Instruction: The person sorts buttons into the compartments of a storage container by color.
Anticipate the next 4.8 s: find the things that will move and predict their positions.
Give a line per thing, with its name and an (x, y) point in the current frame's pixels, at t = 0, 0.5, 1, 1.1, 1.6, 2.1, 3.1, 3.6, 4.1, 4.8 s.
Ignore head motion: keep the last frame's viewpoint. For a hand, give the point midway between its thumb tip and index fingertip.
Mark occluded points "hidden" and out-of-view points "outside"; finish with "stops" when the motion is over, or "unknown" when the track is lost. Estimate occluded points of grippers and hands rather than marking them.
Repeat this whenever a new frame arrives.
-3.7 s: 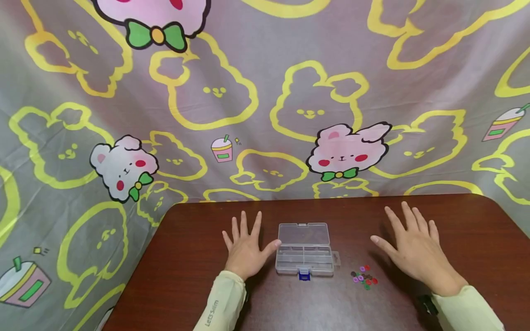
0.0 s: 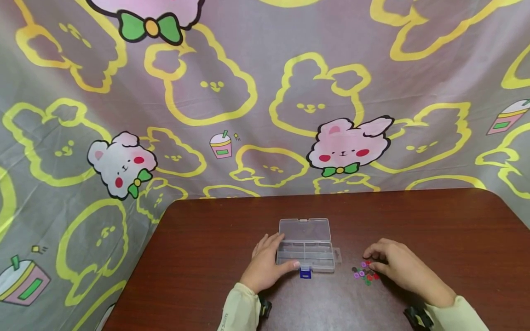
small red button: (369, 262) (369, 261) (368, 262) (368, 262) (369, 262) (369, 260) (359, 255) (352, 252) (344, 250) (330, 248)
right hand: (366, 265) (366, 266) (369, 265) (369, 266) (371, 265) (370, 263) (361, 258) (353, 254) (345, 251) (332, 250)

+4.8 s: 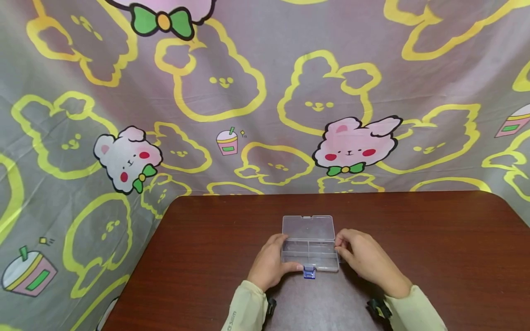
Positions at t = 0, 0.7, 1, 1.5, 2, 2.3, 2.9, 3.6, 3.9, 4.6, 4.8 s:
small red button: (335, 247) (329, 247) (326, 248) stops
right hand: (336, 249) (330, 249) (328, 249) (326, 249) (332, 248) (340, 249) (354, 251) (370, 259) (376, 263) (381, 271) (381, 274)

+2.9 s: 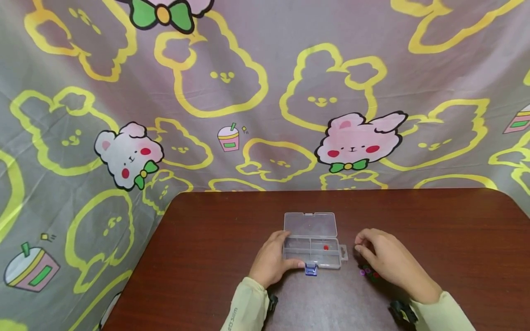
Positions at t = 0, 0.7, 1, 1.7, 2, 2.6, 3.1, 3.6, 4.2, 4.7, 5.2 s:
right hand: (356, 249) (373, 257) (378, 261) (384, 270) (384, 272) (383, 275) (384, 276) (385, 275) (385, 275) (385, 272) (382, 271)

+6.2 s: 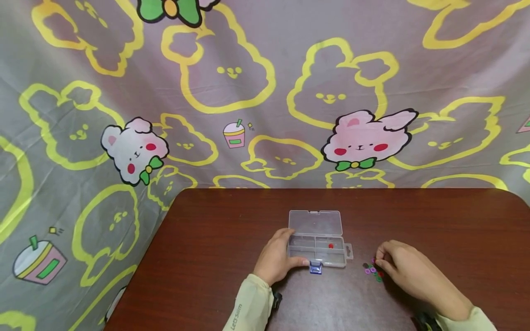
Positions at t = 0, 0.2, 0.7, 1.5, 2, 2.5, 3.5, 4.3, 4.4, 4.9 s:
small red button: (375, 261) (373, 260) (366, 256) (355, 253) (348, 249) (341, 247) (334, 245) stops
right hand: (377, 264) (374, 262) (368, 260) (356, 255) (350, 251) (344, 249) (337, 248) (337, 248) (337, 247) (342, 245)

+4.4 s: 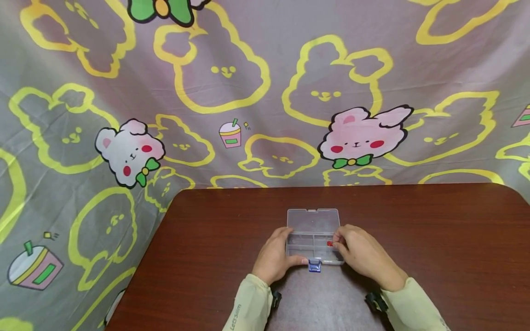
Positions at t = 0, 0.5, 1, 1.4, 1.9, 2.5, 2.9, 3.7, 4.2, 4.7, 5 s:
right hand: (335, 245) (340, 243) (349, 246) (355, 248) (363, 251) (371, 256) (377, 261) (380, 270) stops

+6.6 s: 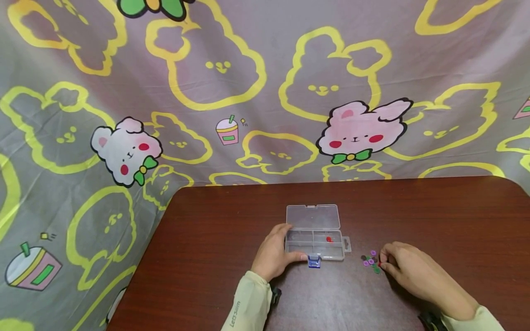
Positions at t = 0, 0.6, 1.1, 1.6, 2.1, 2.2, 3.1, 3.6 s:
small red button: (379, 264) (380, 263) (378, 260) (375, 257) (371, 255) (370, 254) (359, 249) (353, 247)
right hand: (382, 266) (382, 265) (381, 262) (377, 258) (373, 257) (373, 256) (362, 252) (354, 248)

